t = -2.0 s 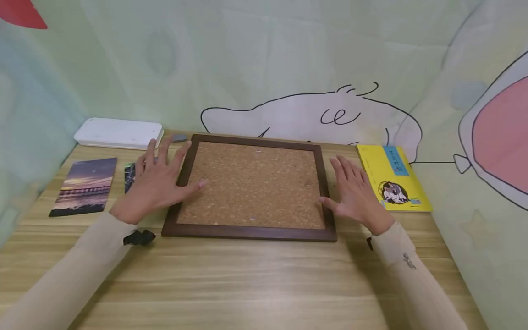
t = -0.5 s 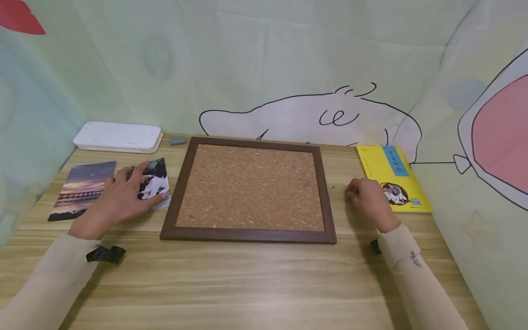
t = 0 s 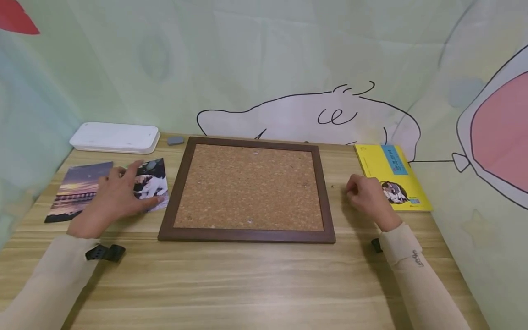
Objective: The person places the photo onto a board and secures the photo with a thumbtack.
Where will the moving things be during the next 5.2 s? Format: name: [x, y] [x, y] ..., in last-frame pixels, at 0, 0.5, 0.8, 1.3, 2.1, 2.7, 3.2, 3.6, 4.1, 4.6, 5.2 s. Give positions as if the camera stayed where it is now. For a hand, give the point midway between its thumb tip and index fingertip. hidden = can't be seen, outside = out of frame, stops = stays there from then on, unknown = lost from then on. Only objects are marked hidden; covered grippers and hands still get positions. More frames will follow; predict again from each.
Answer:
black and white cat photo: [148, 184] [149, 185] [149, 185] [149, 182] [156, 166] [197, 168] [211, 172] [217, 178] [226, 179] stops
small metal thumbtack: hidden [342, 188] [339, 188] [332, 190] [326, 192] [318, 184] [308, 173] [296, 171] [289, 167] [270, 162] [242, 163]
left hand: [143, 179] [141, 180] [140, 181] [137, 180] [146, 161] [177, 161] [194, 168] [199, 173] [208, 172] stops
right hand: [337, 191] [332, 189] [330, 187] [324, 190] [319, 189] [309, 182] [298, 171] [286, 172] [279, 167] [262, 163] [234, 163]

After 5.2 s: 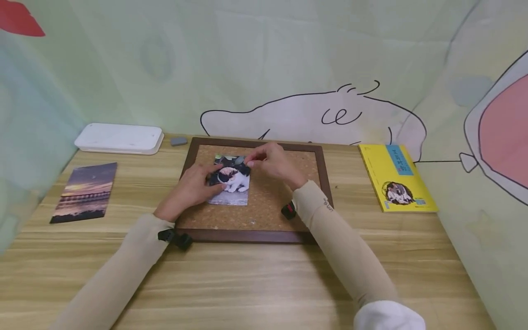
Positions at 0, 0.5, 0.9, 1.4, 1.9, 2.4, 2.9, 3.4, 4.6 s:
small metal thumbtack: [246, 163] [234, 162] stops
left hand: [214, 176] [215, 176] [214, 176] [214, 176] [214, 176] [214, 176] [215, 176] [205, 172] [107, 178]
right hand: [238, 163] [228, 164] [227, 163] [227, 162] [226, 161] [226, 160] [228, 158] [253, 157] [328, 178]

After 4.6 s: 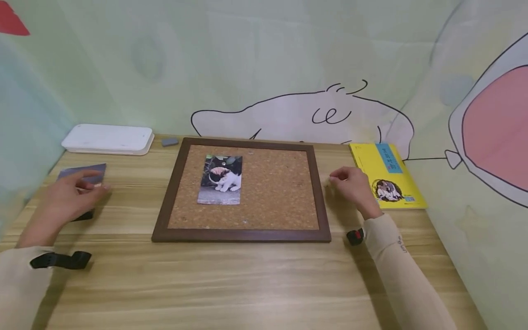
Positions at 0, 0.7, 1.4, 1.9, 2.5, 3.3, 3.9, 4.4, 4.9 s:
sunset pier photo: [81, 183] [76, 192] [73, 193] [81, 186] [131, 171] [179, 173] [211, 174] [233, 175] [253, 178]
small metal thumbtack: [328, 184] [327, 185] [328, 184] [329, 178] [324, 175] [317, 174] [309, 171] [305, 170] [303, 169]
left hand: [96, 179] [61, 186] [57, 184] [57, 173] [111, 159] [160, 164] [192, 162] [214, 163] [233, 166]
right hand: [320, 177] [317, 184] [319, 183] [320, 177] [315, 174] [306, 173] [299, 171] [295, 169] [293, 167]

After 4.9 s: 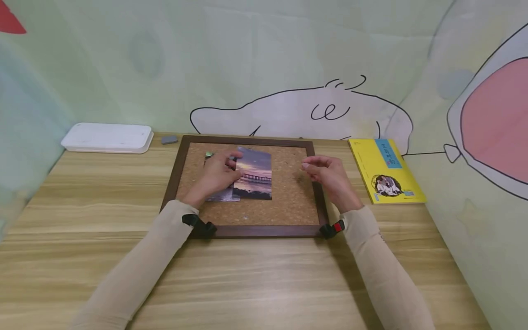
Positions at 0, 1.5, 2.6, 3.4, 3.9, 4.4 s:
sunset pier photo: [252, 173] [275, 175] stops
small metal thumbtack: [303, 165] [284, 162] [275, 160] stops
left hand: [233, 163] [257, 169] stops
right hand: [293, 163] [275, 162] [267, 162] stops

